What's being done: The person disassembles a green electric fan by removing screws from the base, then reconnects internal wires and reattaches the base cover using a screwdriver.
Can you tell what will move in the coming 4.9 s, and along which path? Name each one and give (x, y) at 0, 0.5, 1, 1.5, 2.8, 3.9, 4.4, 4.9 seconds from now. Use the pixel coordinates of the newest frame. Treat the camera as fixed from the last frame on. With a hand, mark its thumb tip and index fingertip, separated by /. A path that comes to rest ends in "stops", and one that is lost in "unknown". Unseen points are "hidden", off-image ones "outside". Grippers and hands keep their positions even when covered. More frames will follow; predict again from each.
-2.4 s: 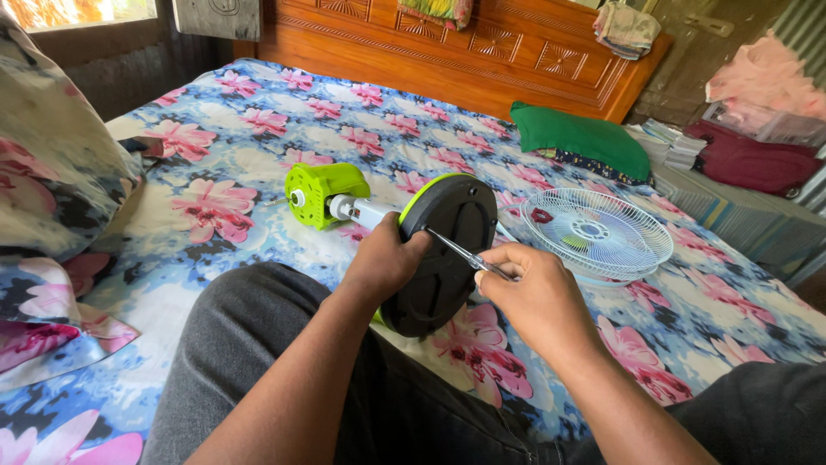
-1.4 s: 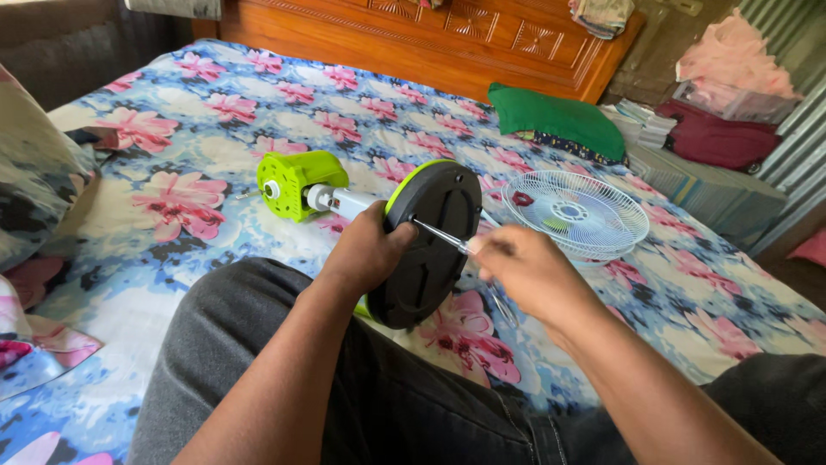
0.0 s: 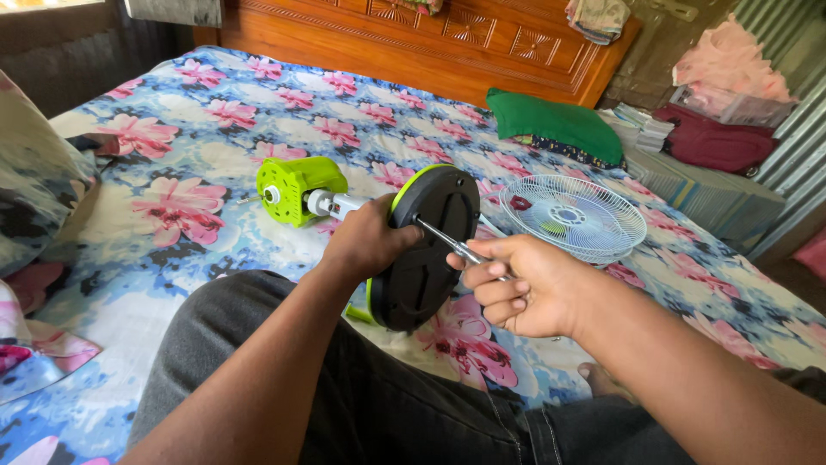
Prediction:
slim clear-handled screwdriver: (467, 252) (450, 245) (452, 250) (453, 254) (438, 241) (434, 241) (433, 244) (467, 271)
left hand: (418, 237)/(398, 212) (419, 240)/(402, 214) (416, 242)/(400, 216) (412, 245)/(400, 217) (413, 247)/(398, 221) (413, 250)/(397, 224) stops
right hand: (467, 250)/(457, 269) (466, 254)/(464, 264) (453, 260)/(442, 278) (455, 248)/(441, 268) (451, 251)/(441, 264) (446, 246)/(449, 250) (448, 253)/(442, 273) (471, 265)/(478, 291)

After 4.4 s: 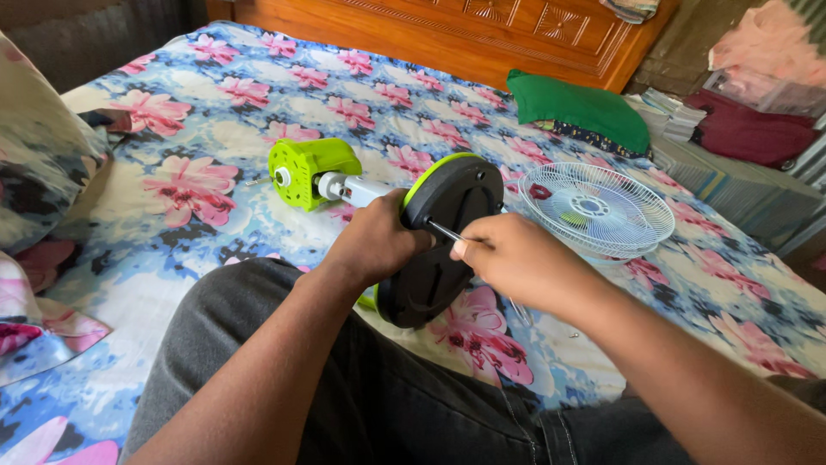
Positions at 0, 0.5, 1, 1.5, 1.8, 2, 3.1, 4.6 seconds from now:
slim clear-handled screwdriver: (453, 235) (488, 266) (589, 317) (580, 324) (577, 312) (577, 284) (540, 231) (542, 222)
left hand: (428, 244)/(414, 216) (426, 245)/(411, 214) (442, 214)/(414, 210) (462, 203)/(425, 170) (491, 190)/(453, 158) (478, 190)/(453, 164) (457, 202)/(432, 168) (483, 207)/(473, 182)
right hand: (468, 246)/(461, 267) (493, 259)/(498, 287) (586, 327)/(585, 321) (566, 337)/(571, 335) (565, 319)/(571, 323) (563, 297)/(564, 299) (527, 219)/(524, 217) (540, 236)/(532, 219)

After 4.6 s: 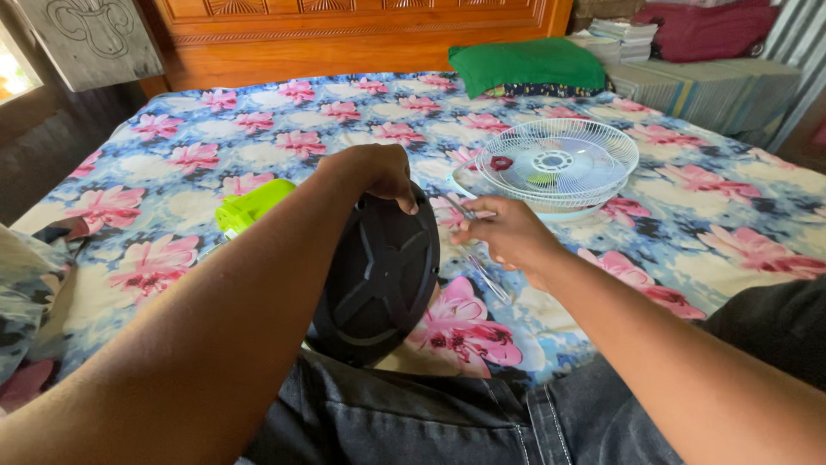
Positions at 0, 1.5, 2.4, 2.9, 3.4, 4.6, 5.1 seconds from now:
slim clear-handled screwdriver: (466, 213) (462, 216) (458, 222) (447, 217) (432, 215) (439, 225) (493, 250)
right hand: (466, 229)/(458, 212) (469, 215)/(474, 227) (457, 218)/(461, 224) (459, 213)/(464, 221) (454, 230)/(446, 230) (452, 221)/(447, 225) (479, 246)/(490, 250)

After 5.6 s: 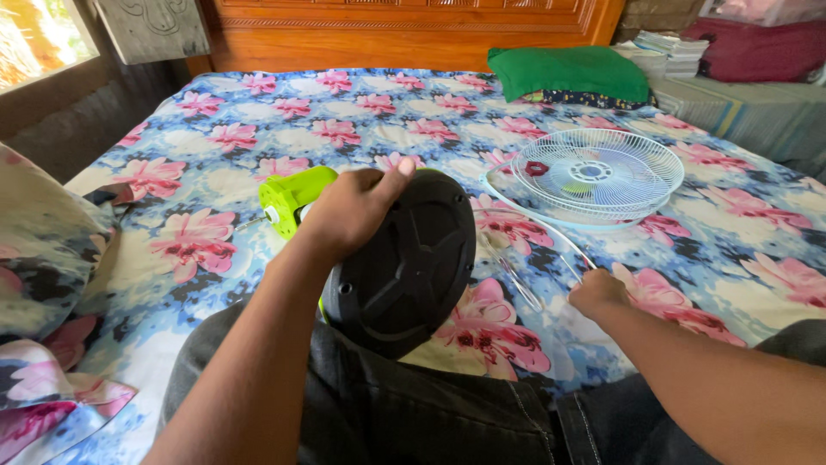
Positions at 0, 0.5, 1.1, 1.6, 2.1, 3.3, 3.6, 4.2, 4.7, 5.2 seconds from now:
green electric fan with black base: (396, 256) (384, 262) (400, 252) (394, 230) (377, 203) (382, 177) (377, 169) (381, 165) (351, 150) (298, 134)
slim clear-handled screwdriver: (576, 275) (562, 251) (530, 292) (471, 322) (480, 283) (479, 261) (475, 261) (464, 273) (463, 257) (449, 231)
left hand: (407, 176)/(380, 185) (389, 226)/(367, 216) (379, 255)/(340, 248) (369, 207)/(336, 217) (336, 223)/(322, 223) (379, 248)/(348, 211) (420, 271)/(386, 226) (402, 241)/(409, 242) (375, 226)/(386, 225) (327, 206)/(355, 211)
right hand: (573, 287)/(586, 287) (545, 264)/(553, 278) (511, 275)/(504, 262) (454, 311)/(452, 311) (469, 274)/(451, 264) (473, 250)/(474, 252) (471, 249)/(472, 251) (453, 262)/(453, 266) (435, 265)/(425, 267) (415, 233)/(405, 231)

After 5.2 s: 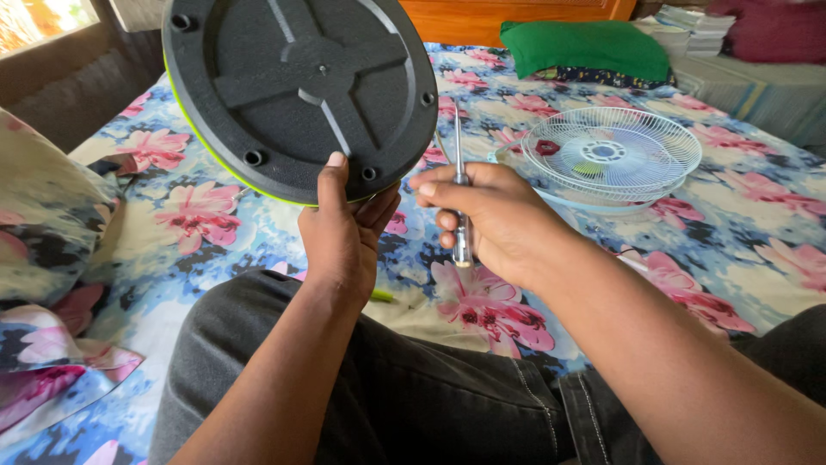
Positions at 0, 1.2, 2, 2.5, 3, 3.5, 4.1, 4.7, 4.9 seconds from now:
green electric fan with black base: (305, 80) (330, 96) (377, 122) (380, 129) (383, 131) (402, 145) (409, 152) stops
slim clear-handled screwdriver: (461, 189) (442, 196) (485, 228) (500, 243) (496, 246) (502, 253) (500, 256) stops
left hand: (334, 159)/(363, 168) (361, 179)/(384, 187) (414, 206)/(416, 213) (421, 212)/(421, 213) (420, 215)/(423, 217) (433, 227)/(435, 226) (436, 232)/(441, 234) stops
right hand: (426, 189)/(414, 188) (398, 198)/(410, 195) (487, 238)/(474, 221) (511, 259)/(495, 235) (499, 261)/(488, 237) (508, 265)/(495, 251) (501, 257)/(503, 255) (509, 255)/(520, 276) (496, 273)/(503, 269)

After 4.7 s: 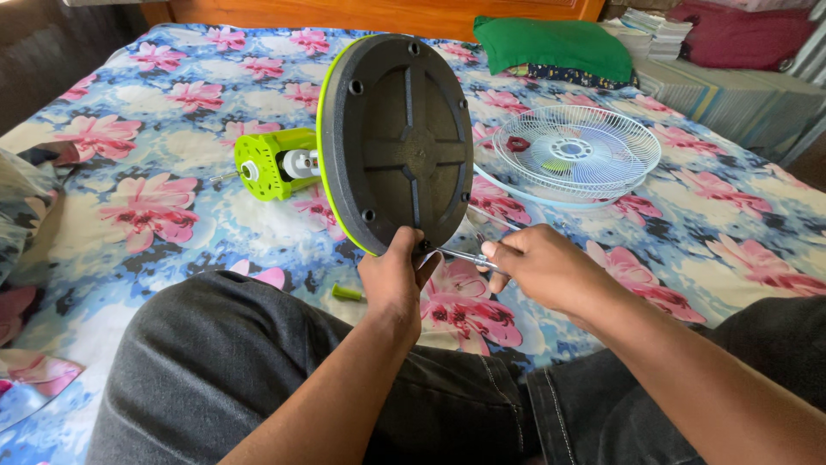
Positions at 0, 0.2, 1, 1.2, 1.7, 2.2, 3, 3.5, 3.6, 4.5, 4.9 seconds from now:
green electric fan with black base: (387, 150) (390, 149) (392, 152) (392, 152) (392, 151) (394, 155) (395, 153) (397, 154) (394, 152) (404, 160) (404, 162)
left hand: (413, 232)/(416, 232) (414, 232)/(418, 232) (415, 239)/(419, 239) (417, 237)/(420, 239) (418, 240)/(419, 241) (417, 240)/(418, 241) (419, 241)/(421, 241) (419, 242)/(421, 243) (418, 242)/(420, 242) (425, 244)/(433, 246) (425, 247)/(431, 247)
right hand: (485, 255)/(495, 277) (472, 274)/(480, 270) (485, 259)/(496, 280) (480, 263)/(489, 268) (476, 264)/(482, 265) (487, 249)/(501, 276) (477, 262)/(484, 255) (478, 254)/(489, 273) (474, 262)/(481, 269) (478, 267)/(479, 289) (470, 266)/(479, 290)

